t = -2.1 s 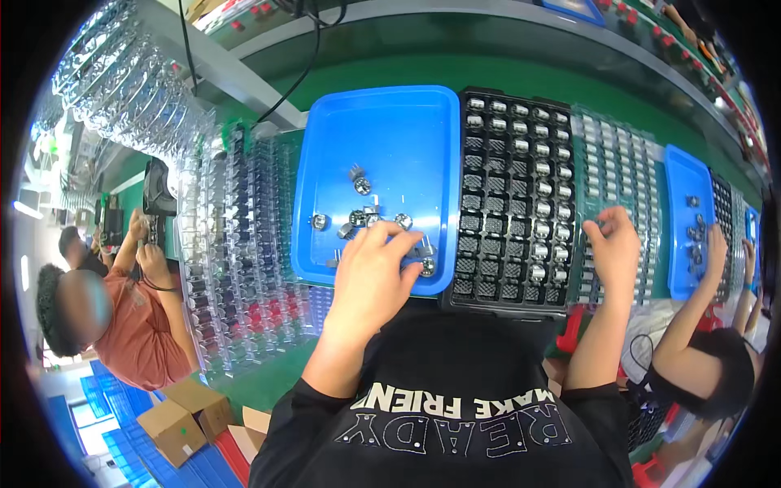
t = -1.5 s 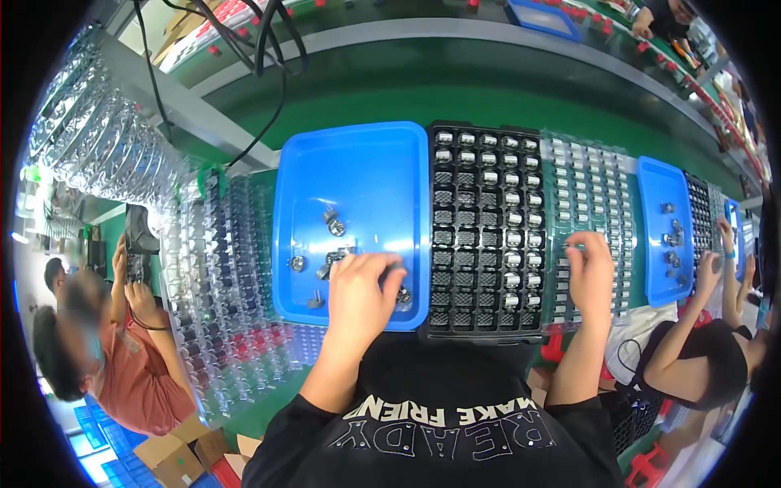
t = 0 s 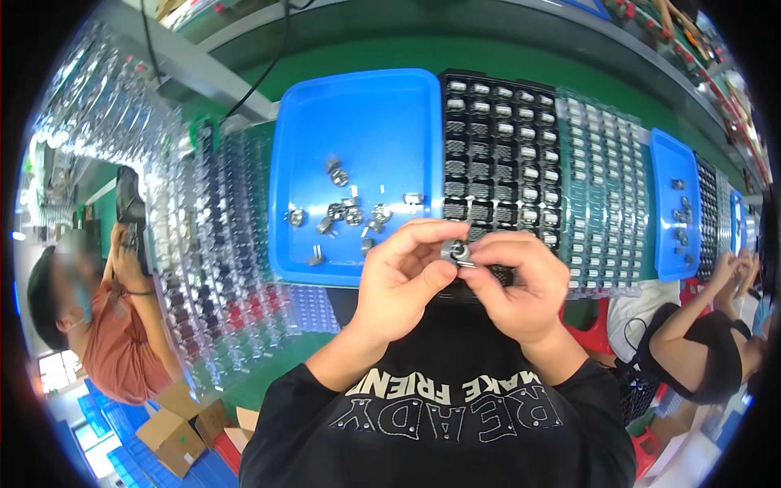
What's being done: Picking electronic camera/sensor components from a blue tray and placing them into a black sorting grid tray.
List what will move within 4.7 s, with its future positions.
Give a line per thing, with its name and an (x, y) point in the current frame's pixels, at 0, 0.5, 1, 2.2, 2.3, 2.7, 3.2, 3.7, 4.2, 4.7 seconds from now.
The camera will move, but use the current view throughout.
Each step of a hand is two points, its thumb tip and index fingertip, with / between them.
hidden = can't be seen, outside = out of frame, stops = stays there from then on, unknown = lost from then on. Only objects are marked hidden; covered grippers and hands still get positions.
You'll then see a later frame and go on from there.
round grey pinned component: (456, 253) hidden hidden hidden hidden (498, 153) stops
small silver cylinder: (464, 253) hidden hidden hidden hidden (506, 153) stops
round grey pinned component: (414, 199) (417, 204) (403, 199) (414, 224) (422, 232) (431, 242) (469, 156) hidden hidden hidden
small silver cylinder: hidden hidden (575, 169) (495, 215) (460, 227) (447, 242) (479, 158) hidden hidden hidden
round grey pinned component: hidden hidden hidden hidden hidden hidden hidden (324, 173) (320, 181) (453, 196)
left hand: (455, 271)/(459, 220) (412, 215)/(412, 190) (397, 206)/(411, 187) (406, 237)/(411, 195) (411, 246)/(416, 203) (427, 259)/(430, 212) (361, 187)/(346, 158) (329, 177)/(325, 161) (332, 179)/(332, 161) (440, 208)/(452, 170)
right hand: (466, 267)/(478, 258) (519, 151)/(520, 150) (574, 177)/(585, 174) (502, 222)/(499, 203) (462, 237)/(459, 216) (445, 258)/(444, 233) (483, 163)/(486, 159) (536, 136)/(544, 120) (562, 165)/(570, 162) (557, 184)/(564, 163)

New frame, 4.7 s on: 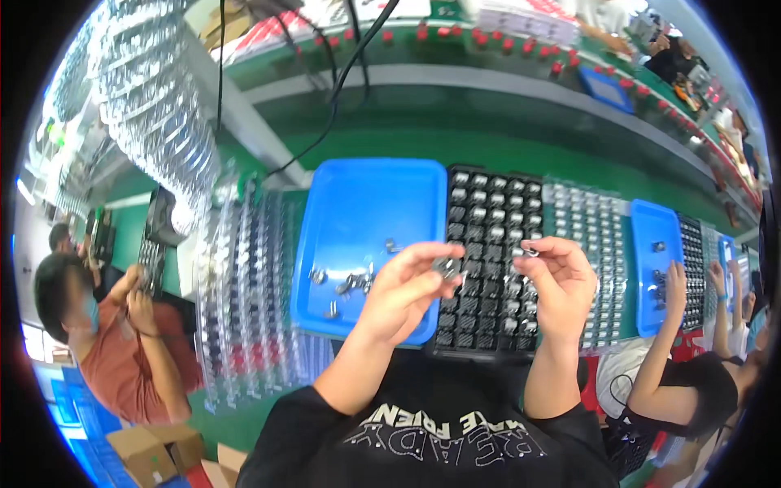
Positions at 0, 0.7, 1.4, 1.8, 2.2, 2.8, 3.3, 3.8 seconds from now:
round grey pinned component: (447, 267) (447, 296) hidden hidden hidden hidden hidden (446, 214)
small silver cylinder: (530, 251) (459, 298) hidden hidden hidden hidden hidden (452, 213)
round grey pinned component: hidden hidden (374, 274) (377, 258) (380, 240) (412, 266) (428, 295) (436, 299)
small silver cylinder: hidden hidden hidden hidden hidden (535, 258) (437, 295) (443, 303)
left hand: (436, 275)/(447, 247) (440, 309)/(446, 273) (383, 280)/(372, 262) (378, 247)/(367, 237) (385, 247)/(388, 236) (410, 270)/(417, 246) (424, 303)/(434, 268) (433, 312)/(436, 274)
right hand: (529, 256)/(535, 239) (448, 312)/(459, 287) (447, 207)/(447, 204) (547, 231)/(559, 224) (572, 251)/(577, 251) (544, 265)/(545, 250) (437, 306)/(441, 281) (438, 314)/(450, 297)

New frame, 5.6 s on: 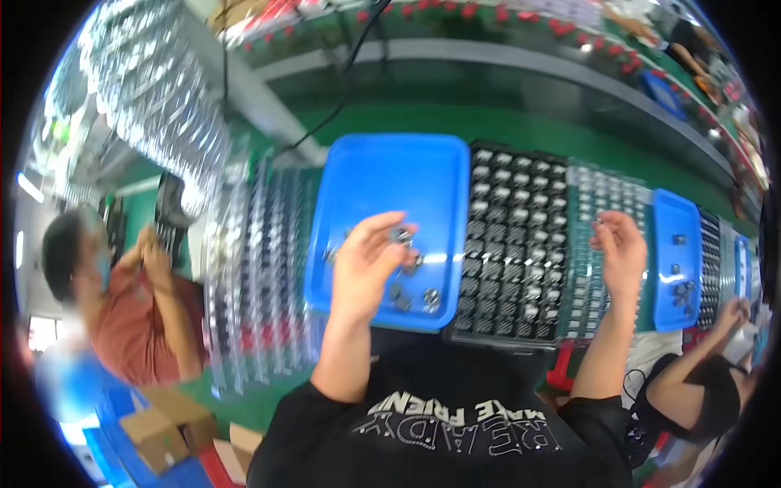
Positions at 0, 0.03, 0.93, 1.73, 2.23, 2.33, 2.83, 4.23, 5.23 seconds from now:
round grey pinned component: (400, 235) (409, 237) (450, 285) hidden hidden hidden hidden (482, 212) (482, 212)
small silver cylinder: (599, 223) (594, 224) (462, 287) hidden hidden hidden hidden (488, 213) (488, 213)
round grey pinned component: hidden hidden hidden (402, 258) (375, 246) (376, 243) (384, 255) (434, 297) (428, 302)
small silver cylinder: hidden hidden hidden hidden hidden hidden (567, 213) (447, 300) (441, 302)
left hand: (394, 249)/(389, 223) (402, 249)/(398, 221) (448, 297)/(452, 263) (407, 267)/(407, 247) (375, 252)/(385, 233) (373, 251)/(383, 227) (390, 261)/(390, 235) (437, 314)/(425, 273) (427, 314)/(401, 275)
right hand: (592, 227)/(593, 216) (586, 231)/(587, 220) (453, 304)/(462, 276) (495, 210)/(492, 206) (564, 213)/(574, 210) (566, 213)/(571, 209) (568, 222)/(570, 214) (434, 320)/(457, 286) (431, 317)/(450, 286)

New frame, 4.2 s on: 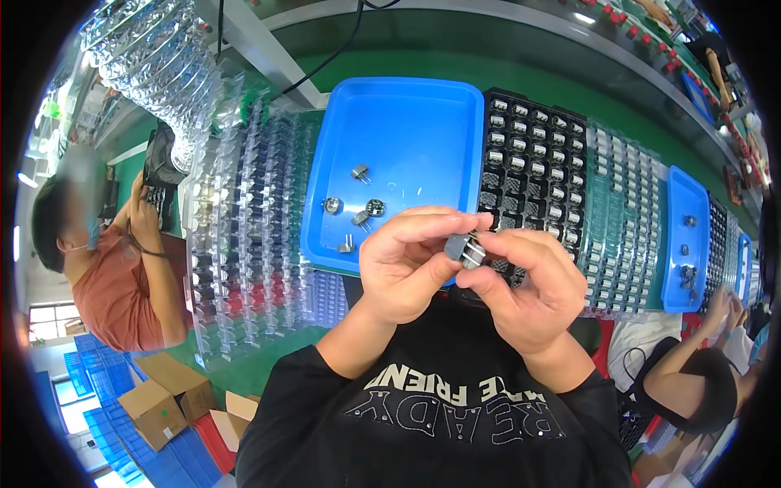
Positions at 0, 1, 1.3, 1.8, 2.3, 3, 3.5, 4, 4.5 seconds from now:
round grey pinned component: (459, 248) (452, 250) (450, 254) (460, 261) (461, 268) (524, 215) hidden hidden hidden
small silver cylinder: (473, 253) (468, 250) (467, 252) (476, 260) (475, 268) (533, 219) hidden hidden hidden
round grey pinned component: hidden hidden hidden hidden hidden hidden hidden (398, 203) (422, 199)
left hand: (460, 268)/(451, 218) (446, 268)/(422, 219) (445, 266)/(411, 215) (449, 270)/(405, 230) (457, 288)/(360, 225) (451, 264)/(451, 226) (427, 240)/(435, 223) (402, 210)/(408, 195) (422, 213)/(426, 176)
right hand: (457, 275)/(487, 236) (452, 271)/(477, 236) (456, 268)/(476, 238) (462, 278)/(480, 247) (467, 287)/(480, 255) (534, 224)/(539, 223) (532, 190)/(531, 183) (591, 168)/(605, 168) (601, 174)/(601, 168)

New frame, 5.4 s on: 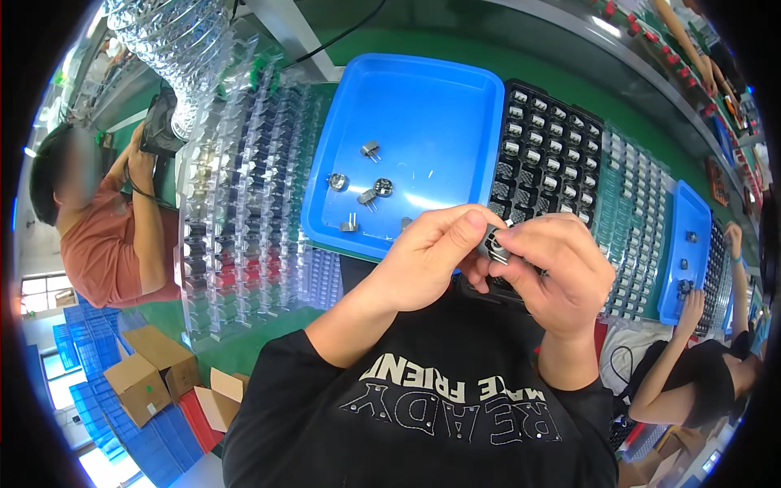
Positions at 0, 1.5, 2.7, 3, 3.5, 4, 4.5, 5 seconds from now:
round grey pinned component: (493, 244) hidden (525, 173) (525, 173) (525, 173) hidden hidden hidden
small silver cylinder: (502, 245) hidden (531, 175) (531, 175) (531, 175) hidden hidden hidden
round grey pinned component: hidden (436, 199) (493, 228) (495, 214) (502, 165) stops
small silver cylinder: hidden hidden (502, 232) (503, 220) (509, 167) stops
round grey pinned component: hidden hidden hidden (424, 238) (401, 224) (400, 181) (449, 185) (488, 221)
left hand: (476, 209)/(509, 237) (443, 212)/(449, 178) (485, 246)/(485, 179) (460, 248)/(459, 201) (407, 235)/(402, 218) (403, 181)/(410, 178) (449, 198)/(450, 183) (475, 230)/(489, 204)
right hand: (492, 264)/(505, 235) (617, 191)/(620, 191) (495, 243)/(515, 225) (509, 220)/(516, 219) (543, 183)/(548, 165) (595, 258)/(598, 254) (605, 261)/(604, 252) (533, 248)/(544, 225)

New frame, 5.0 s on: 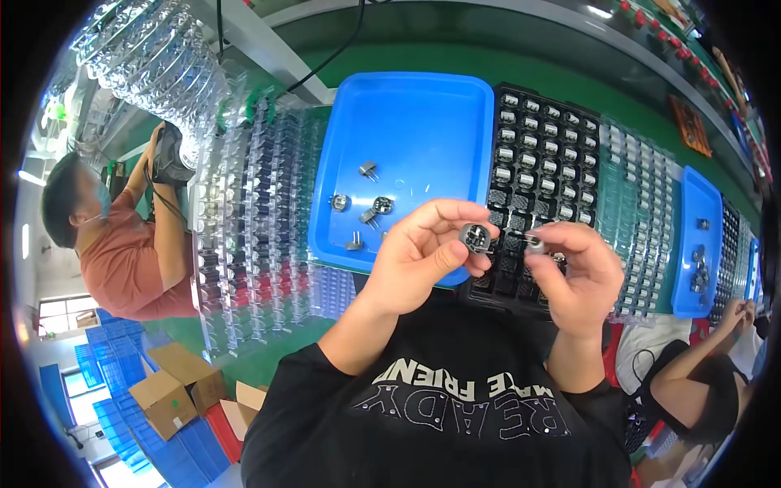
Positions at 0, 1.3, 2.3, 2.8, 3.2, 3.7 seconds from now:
round grey pinned component: (476, 238) (548, 210) hidden hidden hidden hidden
small silver cylinder: (535, 245) (556, 214) hidden hidden hidden hidden
orange slotted tray: (691, 126) (691, 126) (666, 106) (653, 84) (519, 109) (456, 123)
left hand: (465, 247)/(481, 217) (381, 248)/(361, 198) (369, 232)/(359, 201) (381, 245)/(374, 215) (527, 220)/(484, 135) (458, 198)/(436, 140)
right hand: (529, 257)/(537, 234) (562, 219)/(565, 215) (679, 121)/(678, 123) (664, 101)/(660, 97) (565, 113)/(560, 109) (495, 149)/(501, 146)

